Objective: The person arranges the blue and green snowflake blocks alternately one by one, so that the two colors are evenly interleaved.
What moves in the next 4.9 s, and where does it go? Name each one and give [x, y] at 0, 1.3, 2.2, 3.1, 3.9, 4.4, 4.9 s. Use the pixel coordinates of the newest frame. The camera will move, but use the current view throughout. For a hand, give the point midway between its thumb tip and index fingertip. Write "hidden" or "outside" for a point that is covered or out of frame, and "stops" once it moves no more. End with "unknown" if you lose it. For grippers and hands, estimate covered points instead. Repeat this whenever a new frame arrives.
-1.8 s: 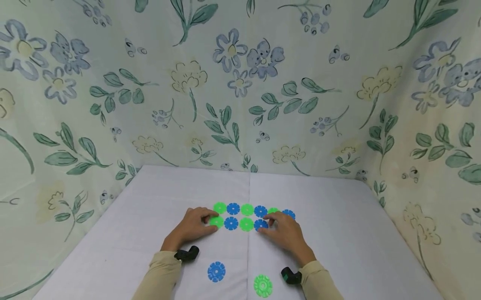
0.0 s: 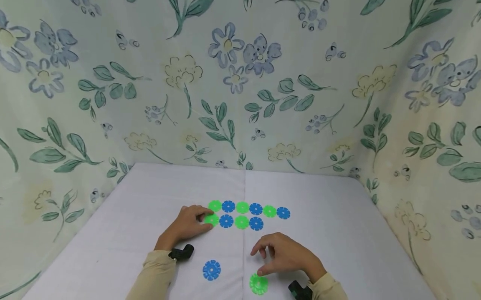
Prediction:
green snowflake block: [259, 283] [259, 284] [258, 284] [256, 285] [258, 261] [262, 245] [269, 226]
right hand: [258, 266] [263, 283] [263, 283] [261, 282] [262, 256] [268, 240] [275, 222]

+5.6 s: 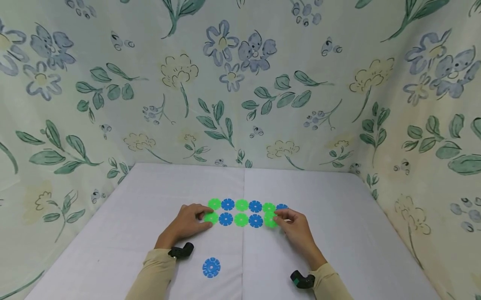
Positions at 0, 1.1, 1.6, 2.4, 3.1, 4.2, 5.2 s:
right hand: [278, 217] [279, 219] [279, 219] [278, 220] [278, 220] [246, 220] [221, 243]

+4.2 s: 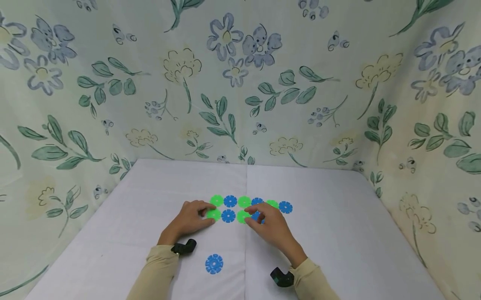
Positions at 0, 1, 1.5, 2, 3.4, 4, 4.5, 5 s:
right hand: [249, 217] [224, 240] [219, 255] [217, 261] [216, 267] stops

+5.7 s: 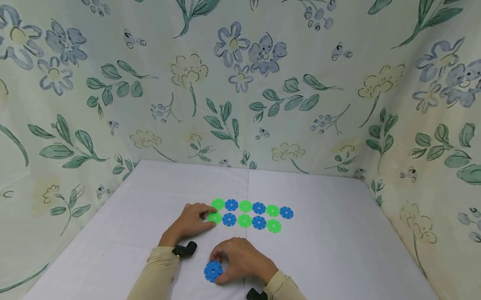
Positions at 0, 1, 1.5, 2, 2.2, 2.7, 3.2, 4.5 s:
blue snowflake block: [213, 272] [218, 260] [233, 240] [247, 227] [256, 222] [278, 214] [288, 214] [289, 225]
right hand: [216, 274] [221, 263] [235, 244] [251, 230] [258, 225] [280, 216] [291, 217] [293, 227]

